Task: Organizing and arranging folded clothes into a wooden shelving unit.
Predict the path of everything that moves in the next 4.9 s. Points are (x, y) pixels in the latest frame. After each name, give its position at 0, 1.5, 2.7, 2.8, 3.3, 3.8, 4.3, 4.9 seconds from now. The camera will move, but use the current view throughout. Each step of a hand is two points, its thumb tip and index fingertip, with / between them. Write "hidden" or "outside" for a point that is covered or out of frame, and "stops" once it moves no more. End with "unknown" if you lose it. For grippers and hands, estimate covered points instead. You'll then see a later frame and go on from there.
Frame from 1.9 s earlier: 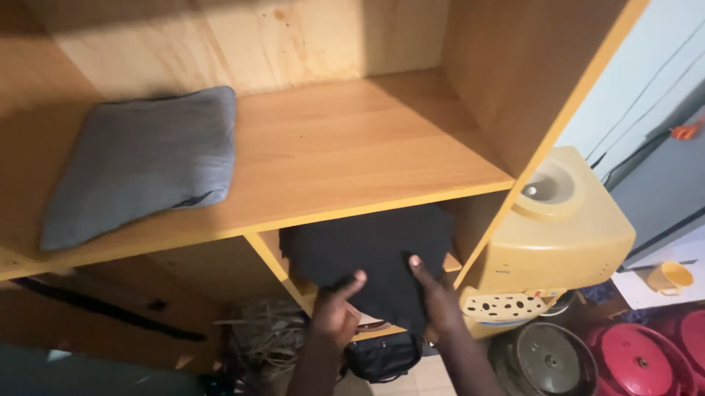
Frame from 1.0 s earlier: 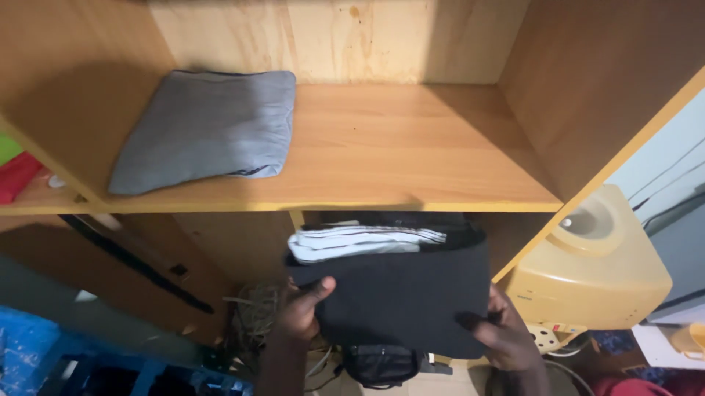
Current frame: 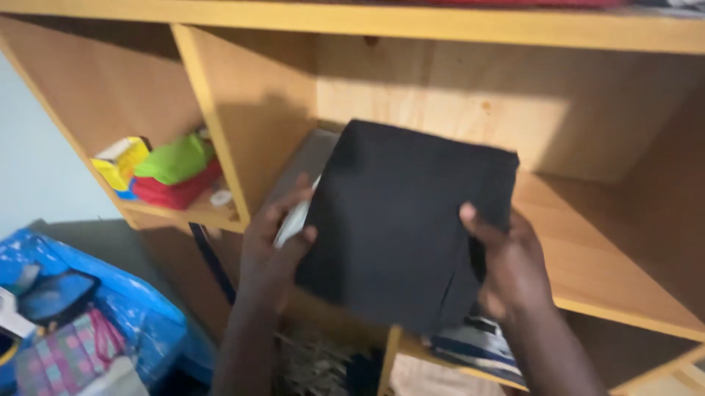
black folded trousers: (402, 225) (324, 170) stops
charcoal trousers with white lining: (474, 335) hidden (527, 349) (523, 348) outside outside (582, 367) (623, 331)
left hand: (312, 230)/(309, 195) (371, 247)/(368, 216) (508, 378)/(509, 359) (485, 381)/(471, 353) (427, 323)/(485, 345) outside/(519, 382) (520, 352)/(518, 313) (481, 324)/(470, 289)
right hand: (464, 210)/(458, 194) (546, 288)/(515, 264) (574, 362)/(541, 347) (562, 358)/(536, 340) outside outside outside outside

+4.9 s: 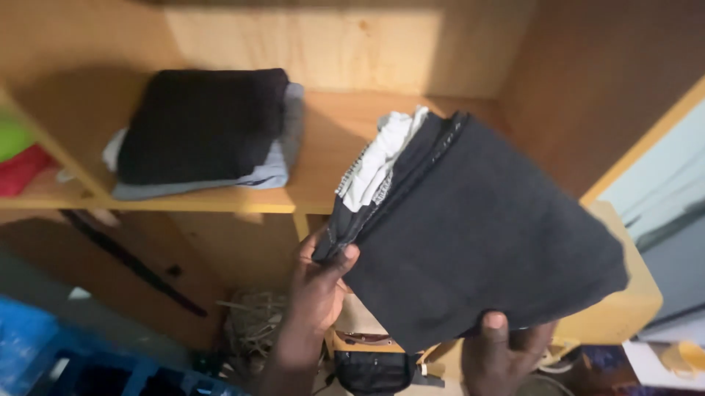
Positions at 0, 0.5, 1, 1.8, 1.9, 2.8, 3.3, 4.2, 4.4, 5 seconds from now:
charcoal trousers with white lining: (468, 231) (309, 178) (207, 106) (229, 110) (227, 110) (203, 107) stops
light gray folded trousers: (400, 238) (400, 238) (400, 238) (400, 238) (400, 238) (400, 238) (400, 238) (436, 242) (441, 252) (455, 269)
left hand: (351, 252)/(345, 222) (215, 208)/(209, 199) (107, 123)/(83, 99) (210, 88)/(199, 69) (208, 88)/(199, 69) (283, 262)/(288, 273) (355, 250)/(339, 231) (403, 259)/(397, 248) (410, 286)/(397, 259) (401, 279)/(377, 250)
right hand: (485, 309)/(520, 273) (355, 192)/(378, 160) (219, 110)/(240, 74) (212, 96)/(244, 72) (217, 102)/(251, 75) (325, 242)/(329, 233) (432, 269)/(425, 262) (441, 282)/(413, 281) (477, 264)/(439, 251) (461, 288)/(475, 269)

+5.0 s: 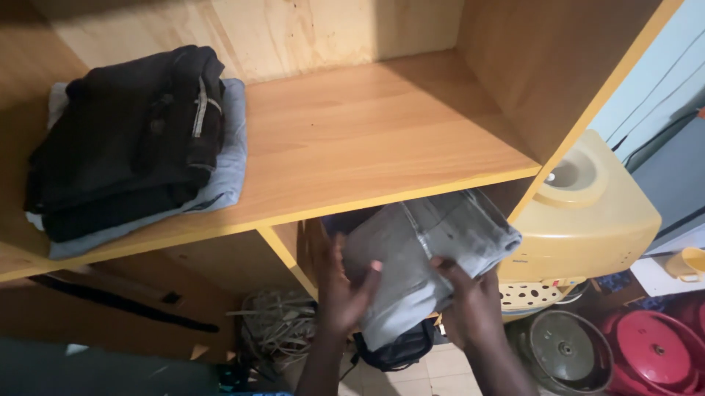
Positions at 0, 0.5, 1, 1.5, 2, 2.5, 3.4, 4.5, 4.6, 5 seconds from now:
light gray folded trousers: (424, 255) (399, 242) (371, 294) (362, 224) (275, 198) (178, 128) (160, 104) (147, 94) (128, 97) (112, 106)
left hand: (380, 268)/(352, 240) (392, 295)/(382, 241) (312, 321)/(314, 284) (224, 318)/(242, 253) outside/(85, 270) outside outside (21, 133)/(37, 125) (49, 152)/(58, 134) (310, 263)/(316, 250)
right hand: (442, 265)/(454, 239) (459, 289)/(399, 258) (400, 302)/(404, 259) (390, 257)/(389, 216) (290, 151)/(282, 129) (109, 39)/(132, 48) (96, 105)/(133, 64) (113, 97)/(121, 70) (122, 113)/(125, 80) (379, 250)/(374, 242)

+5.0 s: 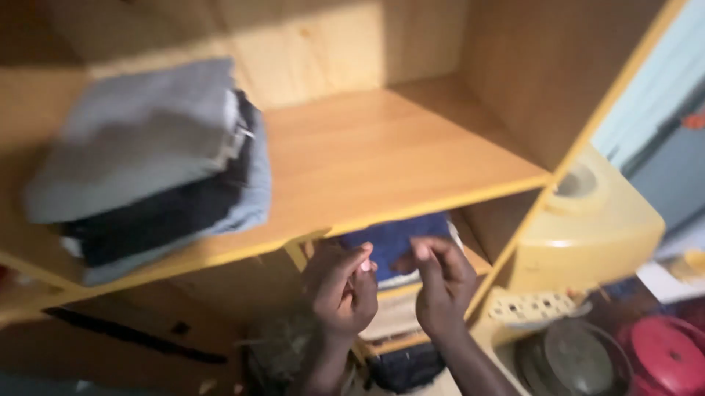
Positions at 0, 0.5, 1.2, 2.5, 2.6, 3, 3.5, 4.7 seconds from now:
blue folded trousers: (394, 244) (394, 244) (403, 249) (418, 268) (422, 269) (419, 257) (444, 282) (397, 149)
left hand: (360, 259)/(367, 246) (428, 274)/(417, 239) (423, 274)/(418, 271) (382, 307)/(376, 314) (389, 304)/(369, 295) (402, 297)/(403, 250) (391, 272)/(391, 258) (374, 159)/(344, 127)
right hand: (414, 249)/(407, 243) (466, 286)/(456, 274) (449, 268)/(445, 259) (467, 277)/(477, 271) (470, 273)/(477, 268) (438, 281)/(445, 260) (486, 268)/(487, 240) (458, 147)/(459, 116)

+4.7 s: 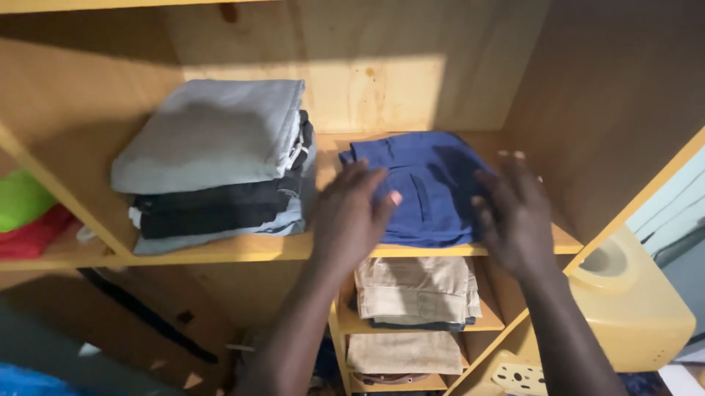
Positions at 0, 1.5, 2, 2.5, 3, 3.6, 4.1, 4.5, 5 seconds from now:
left hand: (398, 194)/(377, 161) (445, 340)/(435, 289) (419, 287)/(416, 286) (436, 334)/(425, 301) (374, 317)/(392, 338) (371, 284)/(374, 277) (363, 313)/(358, 307) (370, 292)/(367, 298) (397, 299)/(386, 283)
right hand: (477, 200)/(484, 172) (479, 311)/(478, 299) (482, 297)/(485, 295) (452, 294)/(446, 284) (451, 277)/(446, 268) (464, 287)/(456, 279) (451, 312)/(451, 311) (455, 313)/(456, 309) (465, 315)/(423, 314)

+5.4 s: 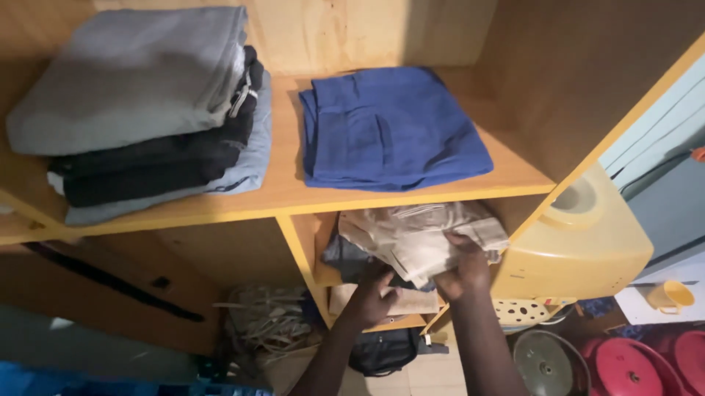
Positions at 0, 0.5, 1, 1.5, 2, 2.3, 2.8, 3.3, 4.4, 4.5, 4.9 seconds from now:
beige folded trousers: (421, 239) (456, 278) (505, 282) (420, 223) (397, 102) (372, 134) (386, 120) (392, 120) (399, 118) stops
dark gray folded jeans: (350, 259) (350, 259) (350, 259) (350, 259) (350, 259) (350, 259) (350, 259) (350, 259) (399, 239) stops
left hand: (396, 278)/(392, 266) (379, 255)/(402, 255) (396, 260)/(412, 232) (183, 201)/(289, 153) (296, 121)/(283, 66) (291, 131)/(290, 96) (306, 94)/(309, 86) (353, 82)/(327, 34) (379, 243)/(353, 227) (379, 248)/(361, 247) (381, 249)/(371, 225)
right hand: (450, 238)/(437, 229) (450, 286)/(464, 267) (539, 386)/(559, 349) (518, 270)/(519, 215) (470, 131)/(475, 71) (448, 120)/(448, 100) (461, 99)/(454, 88) (446, 115)/(452, 84) (402, 297)/(426, 248) (405, 296)/(424, 247) (419, 277)/(421, 239)

